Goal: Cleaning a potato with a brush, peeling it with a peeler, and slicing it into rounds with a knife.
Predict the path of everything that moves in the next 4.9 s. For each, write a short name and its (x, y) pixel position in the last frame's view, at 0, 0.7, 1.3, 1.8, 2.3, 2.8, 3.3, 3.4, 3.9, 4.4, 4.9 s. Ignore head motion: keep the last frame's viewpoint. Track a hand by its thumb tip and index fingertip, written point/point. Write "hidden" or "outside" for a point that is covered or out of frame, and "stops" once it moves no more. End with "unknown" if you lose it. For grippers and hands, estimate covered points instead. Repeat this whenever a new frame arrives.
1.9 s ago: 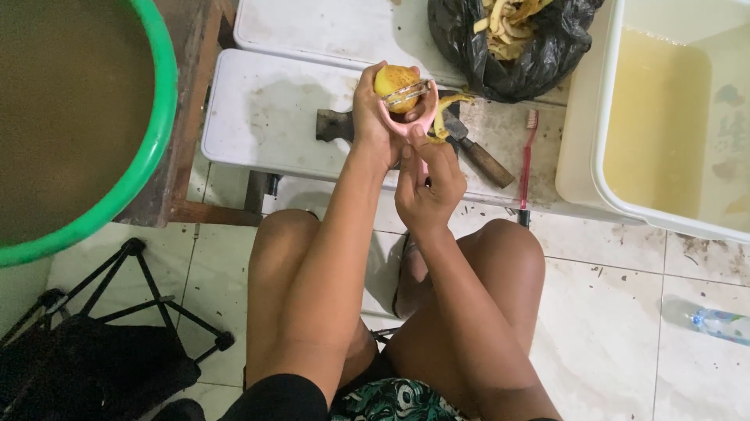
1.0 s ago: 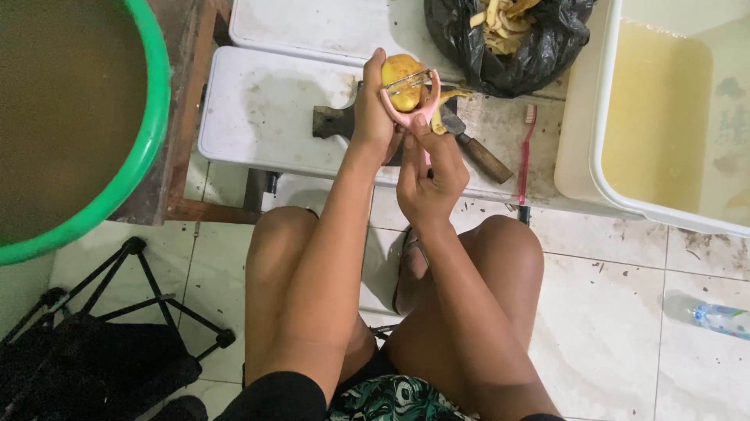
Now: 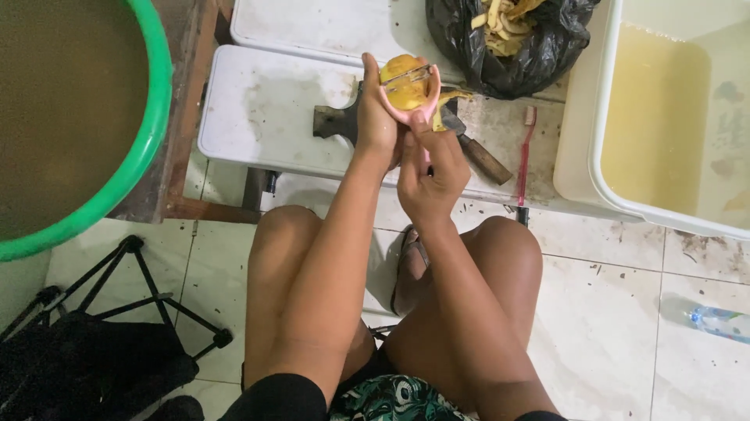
yellow potato: (405, 82) (410, 78) (413, 76) (419, 73) (407, 75) (416, 73) (411, 72) (402, 75) (420, 87) (398, 93) (397, 91)
pink Y-shaped peeler: (416, 116) (422, 111) (426, 112) (430, 109) (422, 111) (431, 109) (421, 104) (415, 107) (427, 106) (439, 114) (444, 112)
left hand: (365, 57)/(426, 65) (380, 54)/(429, 46) (383, 55)/(423, 85) (392, 52)/(436, 51) (382, 59)/(398, 77) (389, 58)/(402, 73) (382, 64)/(405, 57) (372, 59)/(397, 62) (394, 68)/(395, 83) (372, 48)/(414, 79) (380, 66)/(409, 76)
right hand: (416, 135)/(416, 117) (419, 130)/(417, 119) (421, 131)/(422, 117) (425, 130)/(427, 112) (416, 127)/(416, 116) (428, 130)/(431, 112) (416, 121)/(414, 110) (412, 124)/(412, 109) (429, 120)/(429, 101) (445, 119)/(439, 105) (447, 119)/(444, 104)

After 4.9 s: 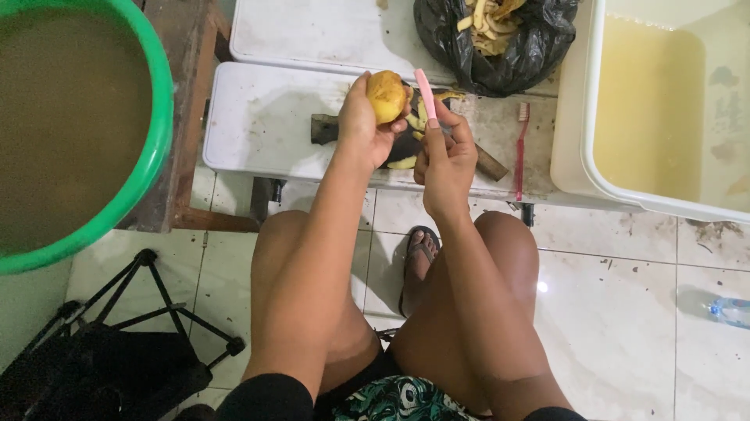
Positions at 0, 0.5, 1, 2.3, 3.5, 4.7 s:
pink Y-shaped peeler: (431, 113) (410, 127) (403, 128) (401, 128) (410, 126) (413, 129)
left hand: (369, 74)/(398, 81) (364, 63)/(399, 67) (372, 82)/(394, 79) (377, 81)/(395, 88) (360, 66)/(384, 88) (363, 70)/(386, 82)
right hand: (434, 120)/(431, 105) (411, 144)/(411, 124) (405, 145)/(402, 132) (405, 139)/(399, 124) (411, 145)/(410, 125) (412, 147)/(409, 130)

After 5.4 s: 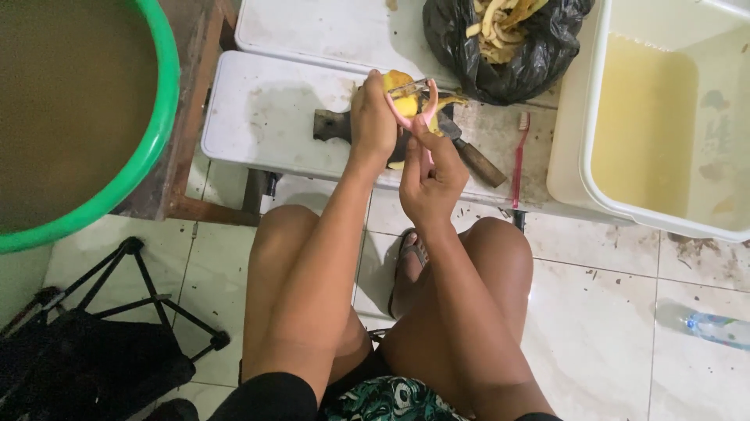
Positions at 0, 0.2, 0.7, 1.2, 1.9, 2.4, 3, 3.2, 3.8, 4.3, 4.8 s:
yellow potato: (400, 94) (400, 94) (410, 91) (414, 99) (401, 90) (402, 93) (413, 90) (407, 92) (410, 101) (413, 113) (393, 94)
pink Y-shaped peeler: (418, 125) (418, 125) (424, 121) (425, 116) (419, 122) (418, 121) (424, 116) (420, 118) (423, 119) (433, 111) (433, 117)
left hand: (374, 74)/(397, 99) (376, 73)/(400, 98) (383, 84)/(395, 99) (391, 87)/(416, 86) (366, 63)/(417, 70) (378, 73)/(391, 102) (383, 74)/(415, 68) (376, 64)/(424, 80) (391, 76)/(402, 112) (404, 81)/(410, 121) (372, 63)/(401, 90)
right hand: (418, 141)/(415, 123) (416, 142)/(416, 123) (420, 138)/(421, 122) (426, 132)/(421, 118) (417, 139)/(414, 121) (414, 136)/(413, 123) (419, 131)/(419, 114) (414, 135)/(415, 116) (420, 133)/(419, 118) (441, 117)/(434, 99) (441, 125)/(430, 106)

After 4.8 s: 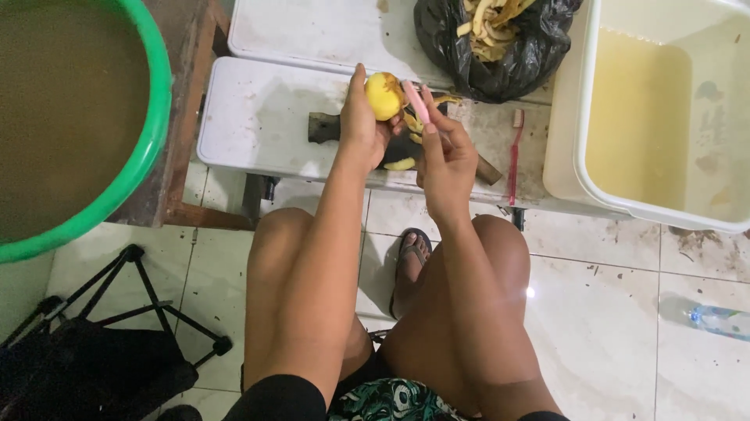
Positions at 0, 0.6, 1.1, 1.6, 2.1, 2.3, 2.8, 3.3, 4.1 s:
pink Y-shaped peeler: (423, 117) (409, 127) (406, 128) (402, 125) (409, 127) (409, 130) (406, 124) (406, 121) (421, 107)
left hand: (362, 65)/(392, 91) (372, 77)/(401, 73) (382, 80)/(406, 87) (385, 83)/(397, 95) (365, 66)/(385, 81) (366, 66)/(394, 87) (367, 76)/(388, 96) (366, 82)/(383, 99) (379, 65)/(392, 95)
right hand: (431, 125)/(421, 107) (409, 144)/(406, 127) (404, 147)/(403, 136) (402, 142)/(399, 127) (410, 143)/(407, 122) (410, 145)/(405, 127) (404, 139)/(401, 121) (404, 135)/(400, 121) (427, 114)/(415, 103)

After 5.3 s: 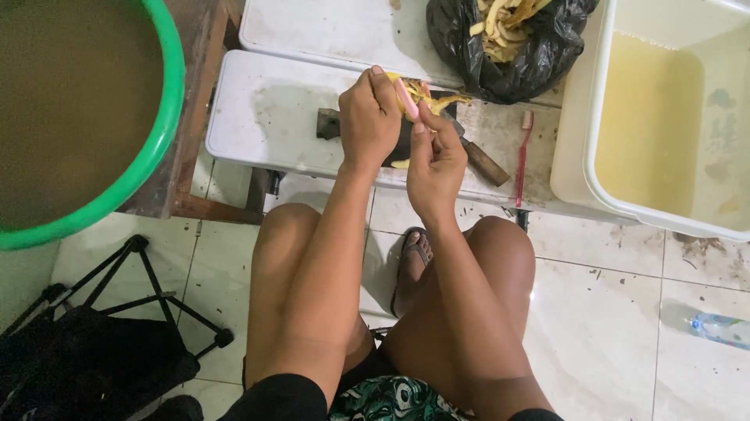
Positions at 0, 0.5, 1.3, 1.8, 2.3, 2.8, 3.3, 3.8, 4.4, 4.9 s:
yellow potato: (396, 91) (391, 102) (378, 92) (384, 94) (384, 91) (390, 88) (392, 94) (397, 92) (402, 97) (387, 93)
pink Y-shaped peeler: (418, 118) (425, 121) (404, 137) (405, 134) (404, 132) (407, 126) (404, 122) (413, 119) (417, 119) (408, 117)
left hand: (374, 71)/(384, 100) (372, 67)/(396, 94) (379, 75)/(393, 83) (383, 80)/(399, 91) (369, 73)/(384, 87) (371, 55)/(407, 71) (376, 71)/(394, 82) (372, 70)/(399, 88) (382, 74)/(383, 91) (370, 66)/(375, 109)
right hand: (421, 127)/(419, 108) (433, 126)/(426, 112) (405, 154)/(402, 136) (405, 151)/(401, 135) (402, 147)/(401, 130) (405, 145)/(406, 124) (404, 140)/(402, 123) (411, 133)/(409, 118) (414, 133)/(416, 115) (406, 130)/(404, 116)

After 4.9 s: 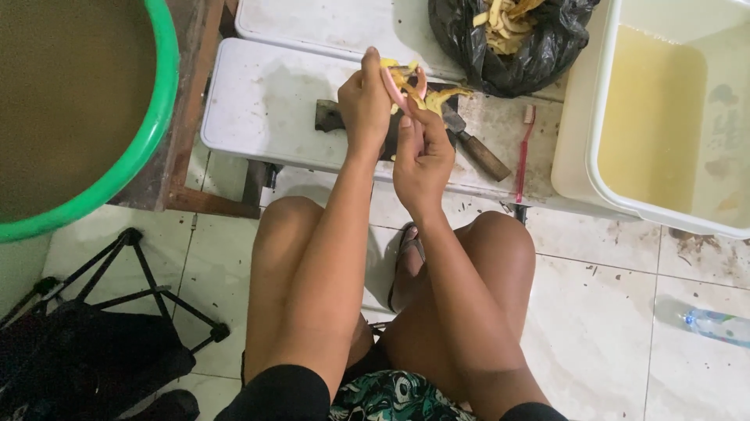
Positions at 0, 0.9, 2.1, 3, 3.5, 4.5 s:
yellow potato: (390, 82) (383, 83) (416, 105) (402, 78) (410, 80) (394, 82)
pink Y-shaped peeler: (411, 108) (435, 108) (434, 91) (424, 119) (422, 108) (420, 119)
left hand: (373, 53)/(378, 98) (372, 60)/(401, 69) (404, 79)/(411, 100) (380, 54)/(406, 82) (387, 57)/(402, 89) (366, 63)/(390, 76)
right hand: (409, 121)/(407, 106) (436, 116)/(428, 108) (441, 100)/(432, 81) (423, 133)/(421, 113) (422, 122)/(419, 105) (421, 133)/(419, 112)

